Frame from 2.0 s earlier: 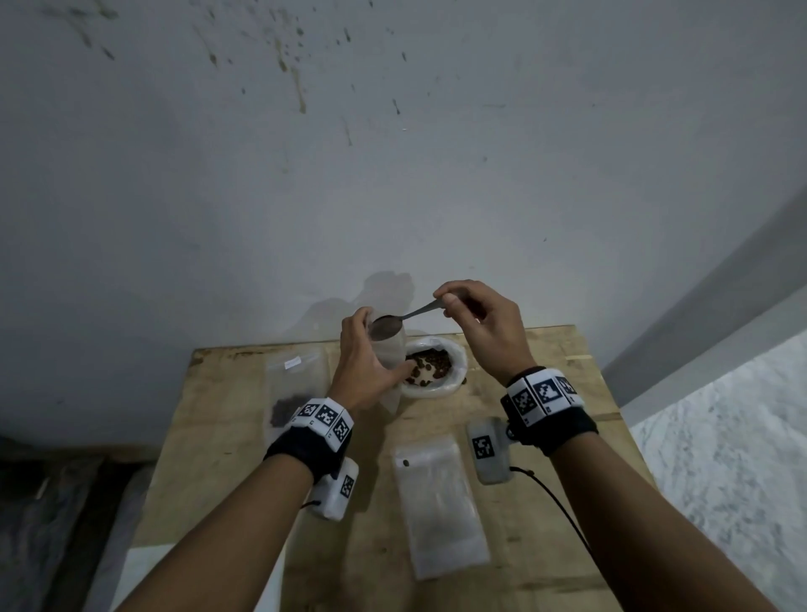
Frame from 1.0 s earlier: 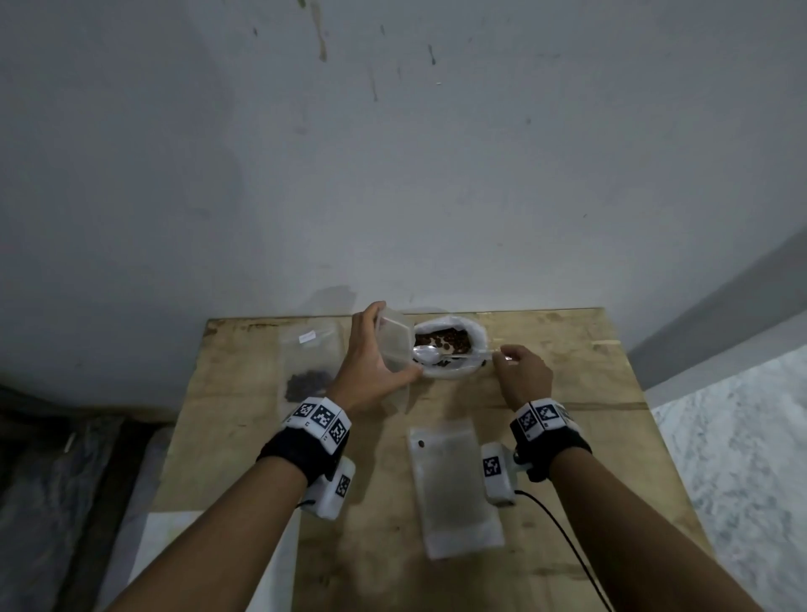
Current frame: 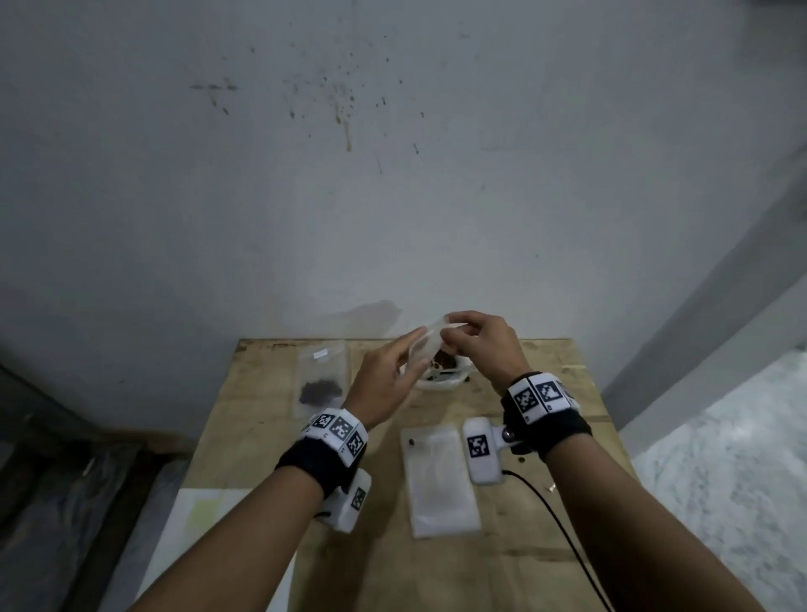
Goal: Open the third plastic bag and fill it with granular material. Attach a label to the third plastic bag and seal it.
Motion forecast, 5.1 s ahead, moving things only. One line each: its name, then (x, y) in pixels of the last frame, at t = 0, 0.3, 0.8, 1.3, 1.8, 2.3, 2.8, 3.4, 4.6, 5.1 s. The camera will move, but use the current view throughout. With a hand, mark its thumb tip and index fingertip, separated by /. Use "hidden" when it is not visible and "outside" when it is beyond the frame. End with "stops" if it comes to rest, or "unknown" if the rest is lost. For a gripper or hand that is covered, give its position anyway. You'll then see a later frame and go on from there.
clear zip plastic bag: (426, 351) (426, 401) (405, 407) (379, 385) (341, 392) (203, 447) (86, 492) (97, 495) (107, 494) (144, 467)
small white sticker label: hidden hidden hidden hidden hidden hidden hidden hidden (191, 524) (235, 438)
left hand: (426, 358)/(424, 324) (406, 366)/(417, 355) (404, 374)/(404, 369) (364, 358)/(362, 355) (314, 350)/(315, 349) (171, 409)/(172, 415) (49, 465)/(48, 467) (63, 464)/(58, 472) (71, 466)/(67, 472) (111, 432)/(106, 441)
right hand: (445, 333)/(442, 321) (449, 356)/(451, 357) (415, 365)/(418, 368) (407, 342)/(407, 350) (383, 343)/(382, 354) (278, 416)/(278, 421) (206, 527)/(212, 518) (199, 529)/(202, 523) (189, 528)/(192, 528) (240, 442)/(231, 441)

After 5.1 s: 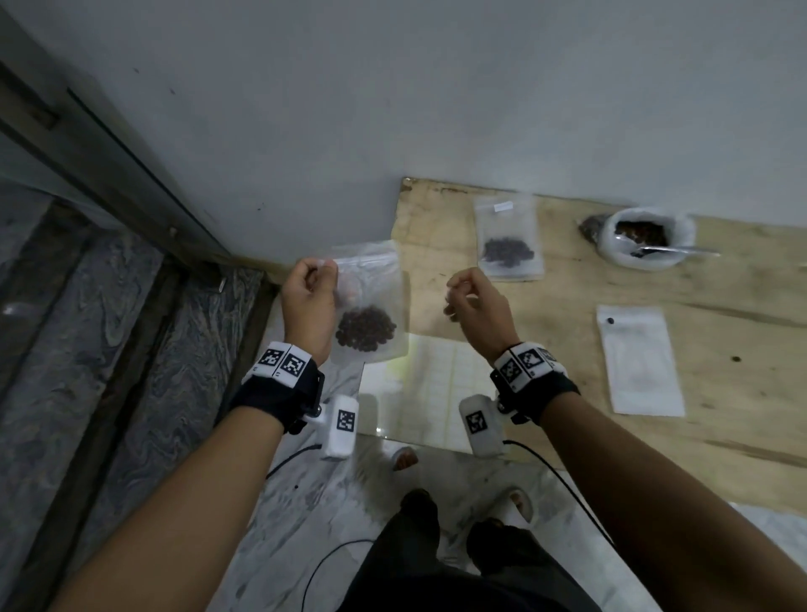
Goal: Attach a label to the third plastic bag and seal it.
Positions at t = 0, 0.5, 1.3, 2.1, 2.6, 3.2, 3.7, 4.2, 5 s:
clear zip plastic bag: (367, 303) (580, 241) (806, 203) (791, 208) (751, 214) (650, 217) (622, 229) (722, 262) (575, 228)
small white sticker label: (451, 289) (555, 183) (686, 147) (669, 158) (651, 169) (609, 173) (594, 194) (647, 211) (539, 203)
left hand: (331, 263)/(332, 271) (491, 182)/(494, 184) (635, 140)/(634, 145) (633, 139)/(626, 146) (631, 163)/(614, 149) (586, 177)/(563, 168) (569, 190)/(564, 183) (587, 232)/(589, 226) (509, 219)/(512, 220)
right hand: (454, 294)/(450, 291) (566, 184)/(552, 182) (695, 139)/(694, 143) (678, 148)/(733, 137) (662, 158)/(647, 195) (626, 172)/(620, 203) (609, 189)/(611, 210) (659, 206)/(656, 234) (649, 345)/(662, 343)

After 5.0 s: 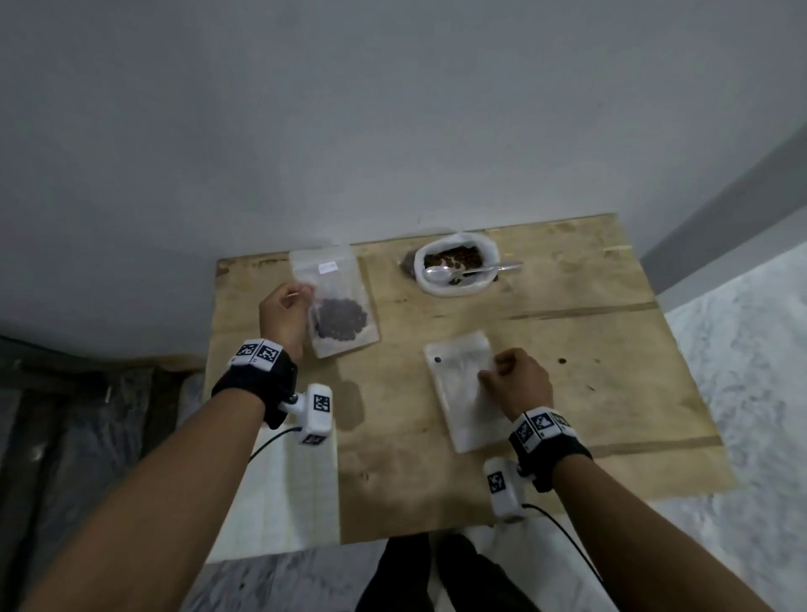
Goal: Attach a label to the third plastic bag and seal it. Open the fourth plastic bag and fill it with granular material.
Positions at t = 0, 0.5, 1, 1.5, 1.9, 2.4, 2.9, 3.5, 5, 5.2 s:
clear zip plastic bag: (334, 300) (322, 294) (326, 295) (321, 291) stops
clear zip plastic bag: (468, 391) (477, 390) (489, 375) (499, 315) (498, 292) (460, 262) (446, 260) (456, 241) (470, 239) (470, 242)
left hand: (310, 287)/(312, 288) (291, 282)/(294, 282) (294, 289)/(284, 278) (468, 268)/(473, 258) (468, 255)/(470, 254) (475, 245)/(474, 241) (461, 237)/(463, 233) (462, 223)/(466, 219) (461, 208)/(473, 194) (479, 209)/(467, 211)
right hand: (481, 371)/(495, 363) (497, 362)/(503, 361) (513, 345)/(511, 342) (531, 289)/(527, 288) (524, 255)/(524, 254) (479, 217)/(486, 222) (467, 222)/(472, 215) (473, 210)/(477, 208) (493, 206)/(473, 206) (499, 202)/(478, 208)

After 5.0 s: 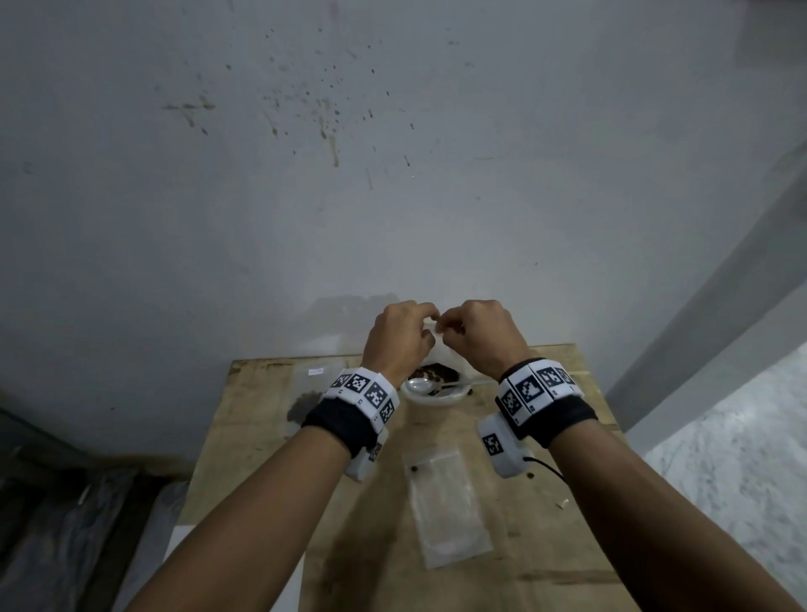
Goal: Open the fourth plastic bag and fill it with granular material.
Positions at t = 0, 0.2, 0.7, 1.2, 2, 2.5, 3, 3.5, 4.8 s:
metal spoon: (449, 385) (449, 385) (449, 385) (449, 385) (449, 385) (453, 381) (474, 364) (454, 371) (455, 343)
clear zip plastic bag: (439, 353) (440, 356) (449, 359) (458, 368) (415, 360) (383, 376) (387, 375) (385, 382) (414, 374)
left hand: (426, 328)/(436, 319) (441, 330)/(432, 331) (436, 330)/(437, 327) (463, 354)/(457, 322) (432, 377)/(412, 331) (407, 372)/(378, 340) (410, 372)/(381, 340) (410, 379)/(378, 348) (429, 386)/(403, 340)
right hand: (450, 329)/(436, 328) (454, 326)/(440, 329) (472, 329)/(456, 325) (481, 343)/(468, 345) (435, 336)/(435, 343) (476, 379)/(480, 379) (492, 369)/(490, 364) (471, 375)/(470, 372) (488, 332)/(476, 332)

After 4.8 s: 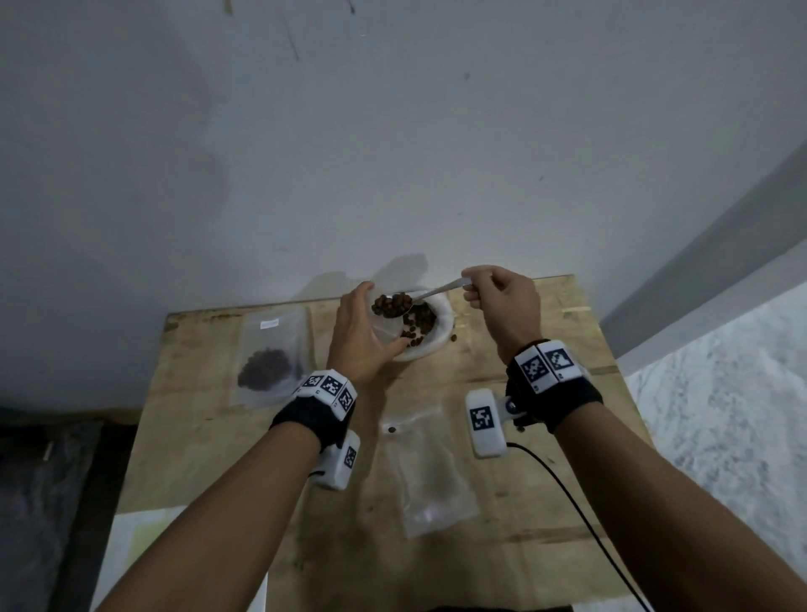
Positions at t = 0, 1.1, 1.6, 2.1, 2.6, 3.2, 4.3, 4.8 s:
metal spoon: (435, 291) (426, 341) (437, 324) (450, 298) (397, 288) (449, 312) (440, 328) (446, 297)
clear zip plastic bag: (386, 326) (356, 337) (358, 328) (370, 330) (367, 324) (363, 335) (359, 333) (366, 330)
left hand: (405, 340)/(371, 284) (386, 328)/(341, 290) (386, 329)/(343, 283) (394, 343)/(357, 292) (395, 330)/(350, 279) (390, 336)/(347, 292) (385, 342)/(342, 295) (391, 347)/(351, 296)
right hand: (477, 273)/(461, 274) (446, 335)/(441, 336) (476, 323)/(466, 321) (499, 291)/(487, 290) (426, 271)/(418, 270) (462, 321)/(457, 313) (483, 324)/(469, 326) (493, 289)/(479, 291)

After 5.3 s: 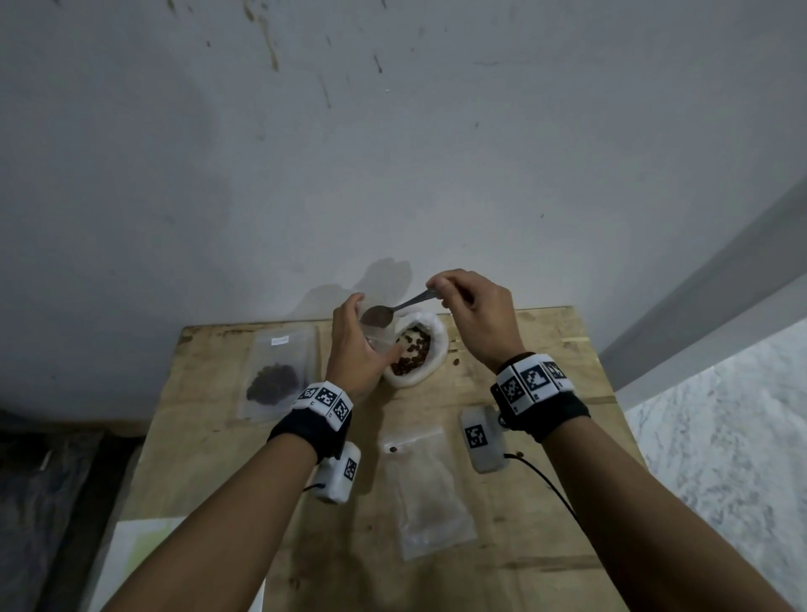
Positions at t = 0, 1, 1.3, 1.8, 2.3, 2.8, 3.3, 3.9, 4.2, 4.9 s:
metal spoon: (411, 302) (436, 362) (431, 356) (433, 362) (433, 362) hidden hidden hidden hidden hidden
clear zip plastic bag: (377, 336) (355, 350) (359, 349) (386, 346) (400, 340) (400, 414) (370, 460) (322, 460) (324, 445) (314, 422)
left hand: (402, 344)/(363, 295) (386, 358)/(344, 307) (389, 358)/(348, 307) (409, 369)/(380, 306) (391, 347)/(389, 309) (378, 376)/(387, 360) (362, 422)/(359, 413) (319, 413)/(317, 406) (321, 398)/(319, 393) (276, 384)/(278, 377)
right hand: (442, 279)/(431, 284) (451, 358)/(446, 362) (461, 352)/(458, 357) (407, 315)/(409, 311) (429, 316)/(421, 309) (434, 355)/(437, 355) (394, 413)/(401, 417) (337, 401)/(340, 404) (336, 381)/(338, 389) (350, 366)/(353, 373)

